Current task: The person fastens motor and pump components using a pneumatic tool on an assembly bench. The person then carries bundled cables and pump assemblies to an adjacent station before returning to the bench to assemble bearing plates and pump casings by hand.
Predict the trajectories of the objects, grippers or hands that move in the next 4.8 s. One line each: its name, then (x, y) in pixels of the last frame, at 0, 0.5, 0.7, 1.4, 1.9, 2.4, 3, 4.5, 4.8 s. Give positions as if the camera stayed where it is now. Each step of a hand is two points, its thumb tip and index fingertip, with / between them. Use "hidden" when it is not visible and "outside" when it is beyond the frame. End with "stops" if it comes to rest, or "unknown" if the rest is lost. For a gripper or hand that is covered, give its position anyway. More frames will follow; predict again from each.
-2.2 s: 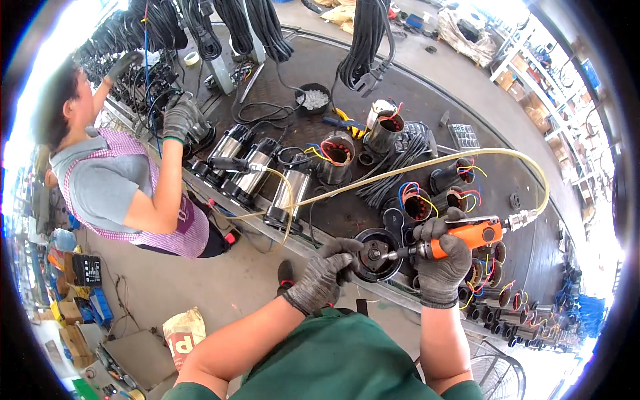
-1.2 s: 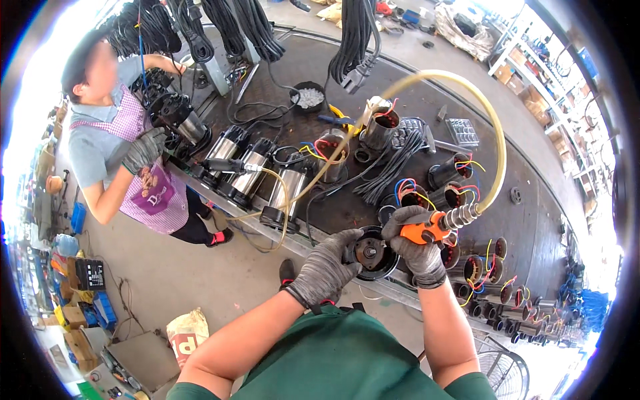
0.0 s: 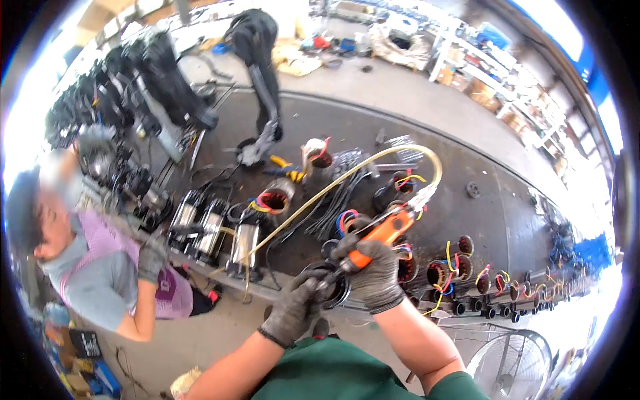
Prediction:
orange pneumatic screwdriver: (382, 236) (392, 210) (396, 210) (403, 210) stops
round metal bearing plate: (325, 286) (325, 286) (325, 286) (325, 285) (324, 286) (286, 287) (284, 343) (237, 375) (292, 370)
left hand: (312, 274)/(325, 272) (294, 299)/(294, 286) (308, 296)/(305, 276) (308, 286)/(309, 275) (313, 292)/(317, 268) (282, 304)/(276, 272) (261, 356)/(288, 321) (215, 369)/(234, 356) (237, 335)/(243, 322)
right hand: (362, 247)/(359, 225) (397, 224)/(395, 205) (400, 222)/(398, 206) (363, 294)/(368, 275) (331, 294)/(347, 266) (346, 298)/(352, 276) (300, 362)/(315, 321) (252, 390)/(255, 362) (292, 389)/(316, 353)

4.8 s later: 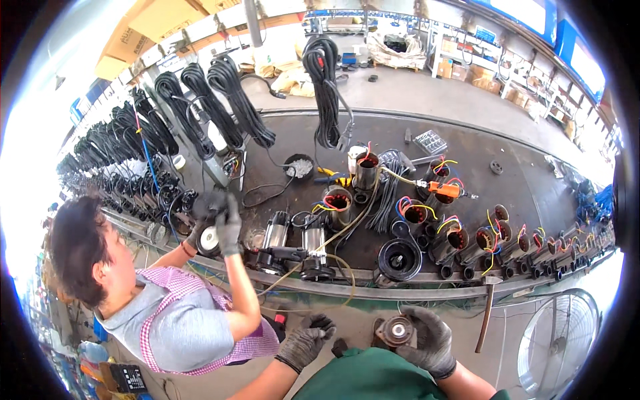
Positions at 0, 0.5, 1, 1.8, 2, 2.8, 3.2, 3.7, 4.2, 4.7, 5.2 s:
round metal bearing plate: (397, 331) (461, 299) (478, 283) (442, 283) (408, 298) (343, 314) (327, 320) (341, 317) (351, 323) (353, 330) (357, 325)
left hand: (322, 330)/(325, 317) (349, 261)/(352, 253) (356, 245)/(358, 244) (357, 260)/(358, 259) (377, 291)/(388, 288) (330, 315)/(336, 307) (314, 323)/(322, 315) (329, 323)/(331, 311) (346, 333)/(345, 316) (346, 336)/(349, 323) (347, 326)/(351, 318)
right hand: (396, 355)/(413, 312) (461, 315)/(470, 288) (480, 295)/(485, 272) (446, 302)/(455, 267) (414, 315)/(423, 279) (417, 269)/(419, 254) (417, 266)/(416, 261) (436, 291)/(430, 296) (369, 337)/(370, 332) (363, 339)/(363, 337) (368, 336)/(368, 334)

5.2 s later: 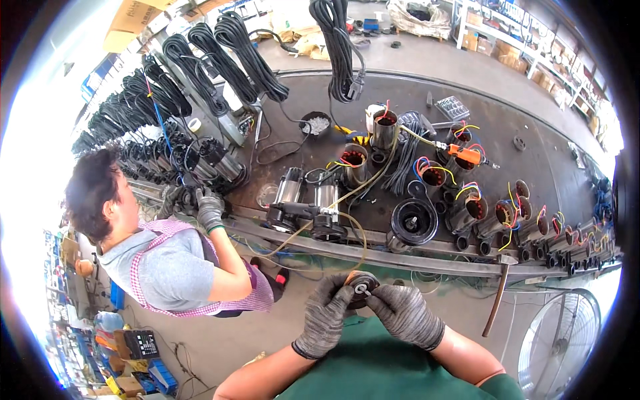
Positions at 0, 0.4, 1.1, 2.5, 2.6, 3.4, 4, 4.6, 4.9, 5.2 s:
round metal bearing plate: (361, 287) (365, 280) (363, 278) (351, 275) (351, 275) (340, 276) (350, 281) (341, 267) (348, 264) (362, 259)
thin metal screw: (368, 292) (371, 284) (369, 284) (359, 280) (359, 280) (428, 290) (422, 287) (437, 262) (424, 237) (431, 223)
left hand: (350, 286)/(356, 278) (353, 279)/(358, 273) (352, 278)/(355, 271) (342, 275)/(342, 268) (340, 274)/(341, 267) (320, 291)/(320, 270) (326, 292)/(334, 276) (331, 275)/(329, 265) (342, 272)/(337, 263) (355, 265)/(348, 260)
right hand: (372, 300)/(372, 298) (374, 292)/(375, 294) (371, 289)/(372, 294) (361, 290)/(362, 284) (360, 290)/(361, 284) (429, 296)/(429, 295) (423, 293)/(428, 293) (435, 267)/(435, 267) (424, 243)/(425, 246) (433, 238)/(432, 232)

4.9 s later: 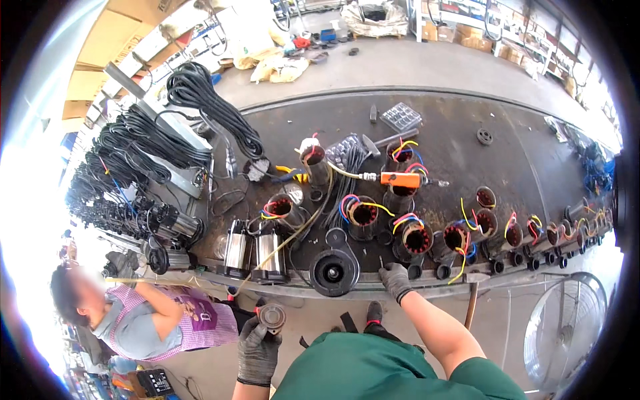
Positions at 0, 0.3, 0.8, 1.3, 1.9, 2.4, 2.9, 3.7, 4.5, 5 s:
round metal bearing plate: (271, 317) (278, 315) (365, 293) (451, 279) (437, 298) (387, 222) (406, 218) (400, 259) (380, 278) (363, 293)
small black seal ring: hidden hidden hidden hidden (318, 249) (337, 250) (400, 267) (400, 261) (382, 283) hidden
left hand: (263, 325)/(262, 316) (267, 322)/(267, 316) (348, 293)/(358, 286) (329, 252)/(329, 247) (318, 247)/(317, 242) (331, 256)/(329, 238) (393, 269)/(389, 256) (394, 269)/(396, 251) (378, 288)/(361, 263) (362, 303)/(349, 287)
right hand: (380, 269)/(384, 270) (381, 269)/(382, 261) (382, 299)/(380, 295) (455, 285)/(457, 284) (441, 302)/(445, 302) (393, 233)/(395, 229) (409, 229)/(411, 230) (414, 267)/(408, 264) (395, 288)/(388, 276) (370, 304)/(373, 284)

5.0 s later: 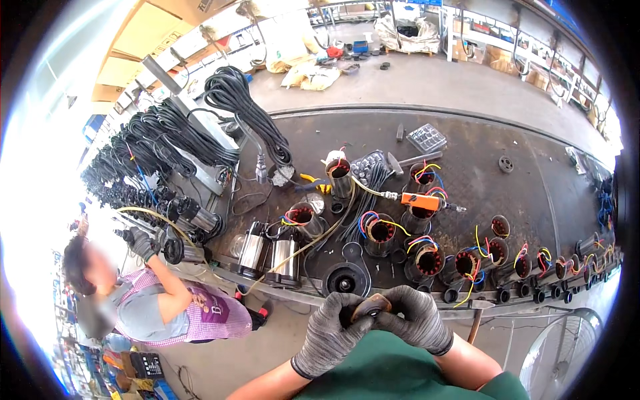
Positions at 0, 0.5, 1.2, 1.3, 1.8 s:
round metal bearing plate: (371, 308) (372, 316) (375, 320) (376, 320) (378, 313)
left hand: (369, 317)/(359, 301) (370, 323)/(361, 308) (374, 327)/(371, 313) (373, 325)/(369, 313) (371, 321)/(364, 299)

